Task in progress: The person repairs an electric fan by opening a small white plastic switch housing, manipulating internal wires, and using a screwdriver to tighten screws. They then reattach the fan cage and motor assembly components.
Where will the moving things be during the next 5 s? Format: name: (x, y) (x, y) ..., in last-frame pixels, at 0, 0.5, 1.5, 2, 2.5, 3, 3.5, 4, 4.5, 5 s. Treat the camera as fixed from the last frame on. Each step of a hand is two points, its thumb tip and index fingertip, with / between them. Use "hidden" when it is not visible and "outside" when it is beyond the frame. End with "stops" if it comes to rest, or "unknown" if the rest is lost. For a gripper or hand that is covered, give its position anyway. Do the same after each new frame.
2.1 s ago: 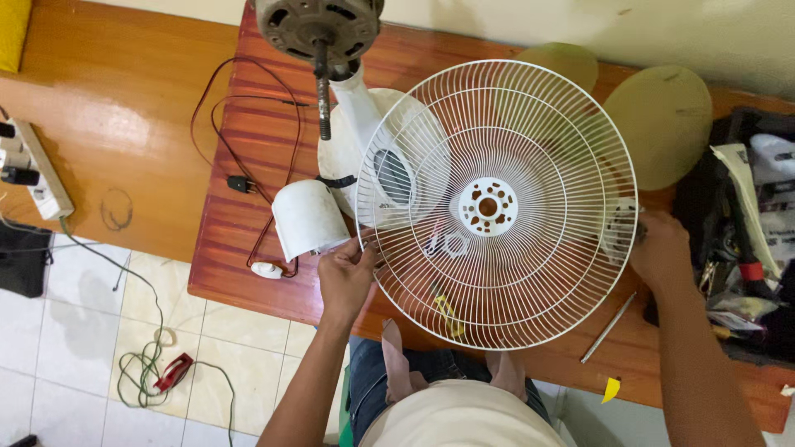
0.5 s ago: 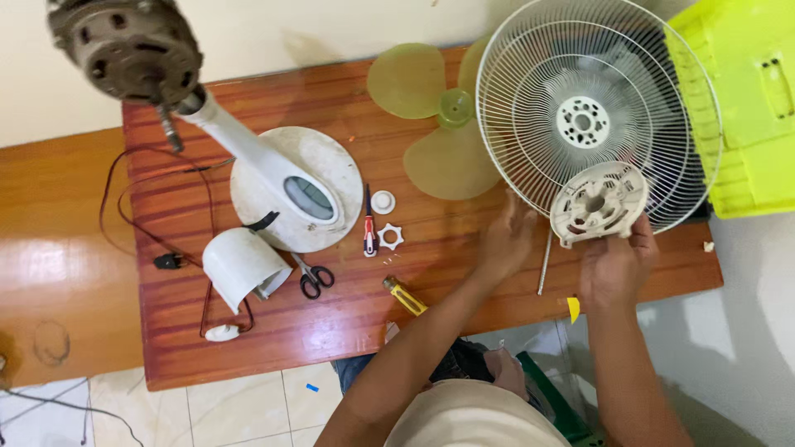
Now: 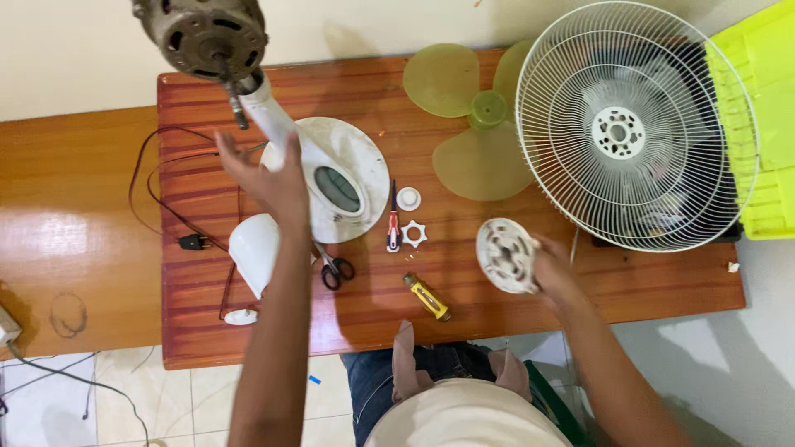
round white slotted motor cover plate: (507, 256) (497, 209) (497, 239) (518, 244) (450, 180) (345, 69) (323, 118) (346, 150) (348, 167) (350, 181)
white cup-shaped motor housing: (256, 251) (256, 251) (256, 251) (256, 251) (256, 251) (256, 251) (256, 251) (279, 254) (134, 110) (142, 55)
white fan stand with motor: (292, 143) (285, 145) (233, 100) (246, 115) (278, 148) (256, 149) (233, 141) stops
left hand: (300, 141)/(230, 137) (291, 104)/(251, 68) (213, 44)/(188, 27) (237, 65)/(207, 46) (270, 98)/(245, 82) (239, 106)/(177, 44) (116, 128)/(104, 97) (298, 298)/(244, 228) (131, 158)/(61, 91) unknown
right hand: (526, 240)/(513, 237) (512, 202)/(497, 199) (501, 233)/(491, 231) (523, 238)/(513, 236) (481, 180)/(458, 165) (369, 77)/(361, 37) (332, 150)/(349, 106) (363, 169)/(368, 150) (370, 172)/(351, 139) (376, 186)/(362, 164)

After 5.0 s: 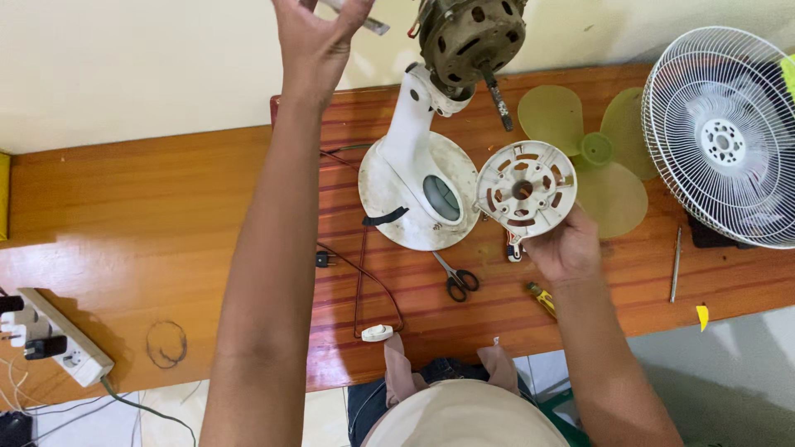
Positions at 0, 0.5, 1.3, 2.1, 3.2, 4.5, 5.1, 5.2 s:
round white slotted motor cover plate: (525, 187) (513, 195) (536, 166) (547, 118) (502, 97) (496, 68) stops
white cup-shaped motor housing: (372, 71) (408, 9) (460, 27) (461, 30) (466, 27) stops
right hand: (562, 191)/(537, 171) (552, 195)/(528, 177) (558, 186)/(560, 154) (550, 150)/(578, 113) (487, 129)/(522, 107) (488, 79)/(511, 62) (567, 41)/(570, 10) (573, 34)/outside

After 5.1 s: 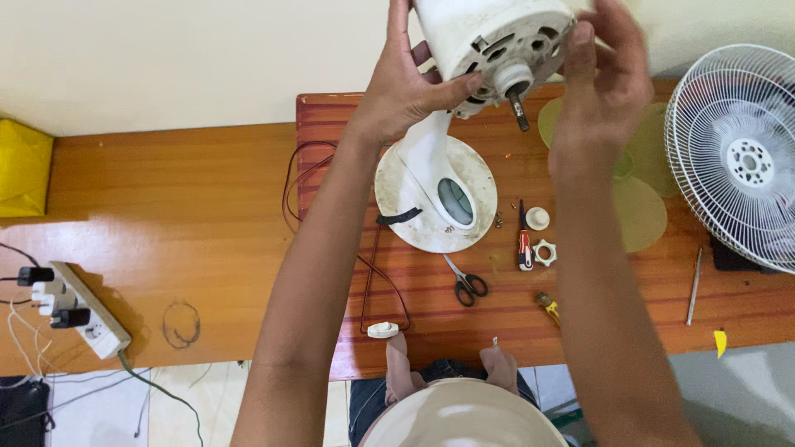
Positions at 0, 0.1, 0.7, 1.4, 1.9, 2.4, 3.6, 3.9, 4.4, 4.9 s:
round white slotted motor cover plate: (511, 60) (512, 59) (524, 56) (537, 57) (534, 57) (533, 57) (528, 59) (531, 57) (539, 56) (552, 46)
white cup-shaped motor housing: (478, 21) (480, 19) (502, 16) (514, 8) (510, 10) (509, 9) (508, 11) (509, 10) (520, 6) (506, 9)
left hand: (483, 92)/outside (485, 89)/outside (494, 86)/outside (502, 71)/outside (505, 77)/outside (504, 78)/outside (481, 109)/outside (492, 94)/outside (491, 95)/outside (473, 108)/outside
right hand: (577, 36)/(582, 6) (583, 29)/outside (586, 33)/outside (590, 31)/outside (575, 31)/outside (581, 31)/outside (530, 84)/outside (541, 56)/outside (544, 59)/outside (568, 93)/(570, 55)

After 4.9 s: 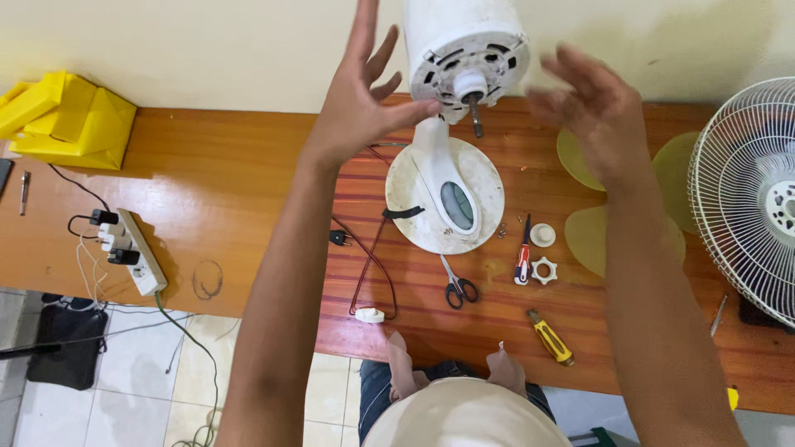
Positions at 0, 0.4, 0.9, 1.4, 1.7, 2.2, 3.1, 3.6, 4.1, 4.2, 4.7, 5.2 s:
red, white and blue screwdriver: (523, 253) (523, 253) (523, 253) (523, 253) (523, 253) (522, 243) (520, 217) (512, 193) (485, 190) (484, 181) (496, 114) (489, 106)
small metal screw: hidden hidden (506, 221) (505, 222) (498, 214) (487, 223) (469, 165) (456, 120) (459, 97) (459, 82) (473, 16) (471, 13)
left hand: (434, 113)/outside (417, 171)/(391, 142) (427, 208)/(414, 190) (457, 230)/(449, 214) (485, 223)/(481, 215) (477, 219)/(485, 220) (427, 188)/(439, 182) (439, 126)/(456, 112) (444, 98)/(460, 89) (447, 87)/(464, 86) (464, 18)/(468, 42) (461, 12)/(451, 44)
right hand: (555, 104)/(561, 65) (526, 215)/(525, 213) (523, 219)/(522, 215) (510, 227)/(513, 223) (501, 217)/(501, 213) (490, 230)/(491, 221) (528, 236)/(525, 217) (524, 205)/(523, 182) (485, 206)/(496, 179) (480, 201)/(495, 174) (493, 132)/(508, 104) (484, 122)/(498, 93)

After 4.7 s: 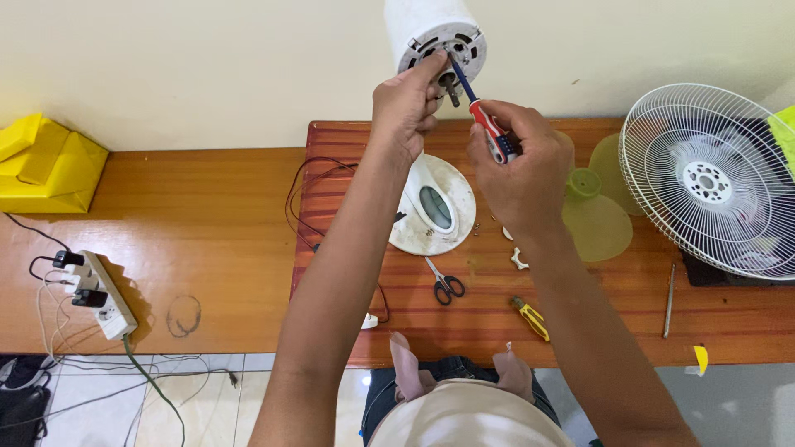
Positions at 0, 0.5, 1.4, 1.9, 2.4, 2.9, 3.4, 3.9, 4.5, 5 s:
red, white and blue screwdriver: (478, 112) (473, 107) (467, 113) (469, 110) (479, 99) (475, 105) (476, 102) (474, 108) (541, 146) (501, 225)
left hand: (442, 54)/(446, 72) (439, 51)/(433, 75) (459, 72)/(457, 100) (457, 74)/(472, 92) (461, 64)/(477, 86) (462, 66)/(471, 89) (455, 62)/(464, 86) (456, 67)/(474, 81) (489, 111)/(491, 128) (459, 214)/(461, 220)
right hand: (477, 127)/(487, 104) (469, 120)/(478, 97) (458, 123)/(480, 103) (474, 118)/(493, 91) (473, 111)/(496, 93) (461, 124)/(485, 97) (465, 115)/(482, 92) (456, 127)/(482, 96) (526, 165)/(533, 145) (486, 232)/(492, 231)

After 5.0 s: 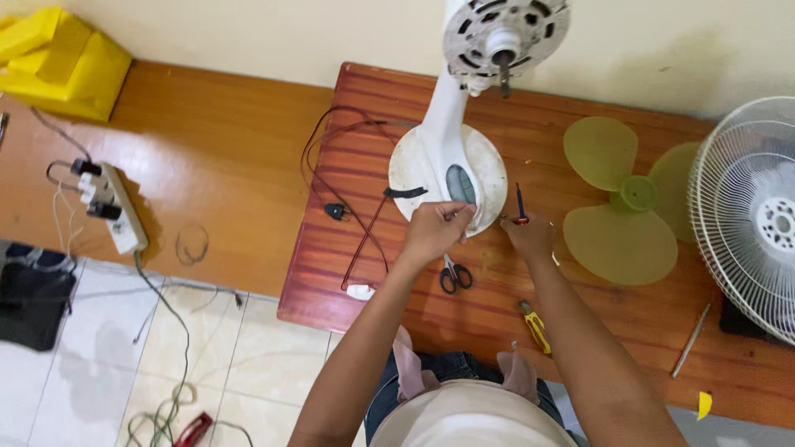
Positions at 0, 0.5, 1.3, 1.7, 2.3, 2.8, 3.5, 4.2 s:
red, white and blue screwdriver: (522, 216) (552, 189) (486, 177) (485, 173) (481, 156) (462, 130) (447, 133) (444, 125)
small metal screw: (501, 220) (519, 178) (458, 89) (458, 90) (467, 72) (461, 47) hidden hidden
left hand: (474, 208)/(475, 213) (488, 182)/(490, 184) (442, 91)/(460, 93) (446, 91)/(462, 97) (455, 72)/(471, 82) (448, 50)/(467, 59) (455, 67)/(467, 87) (453, 67)/(465, 84)
right hand: (503, 222)/(510, 222) (520, 183)/(520, 184) (477, 187)/(478, 138) (478, 184)/(480, 148) (469, 163)/(482, 143) (457, 129)/(463, 121) (461, 116)/(447, 120) (457, 113)/(445, 121)

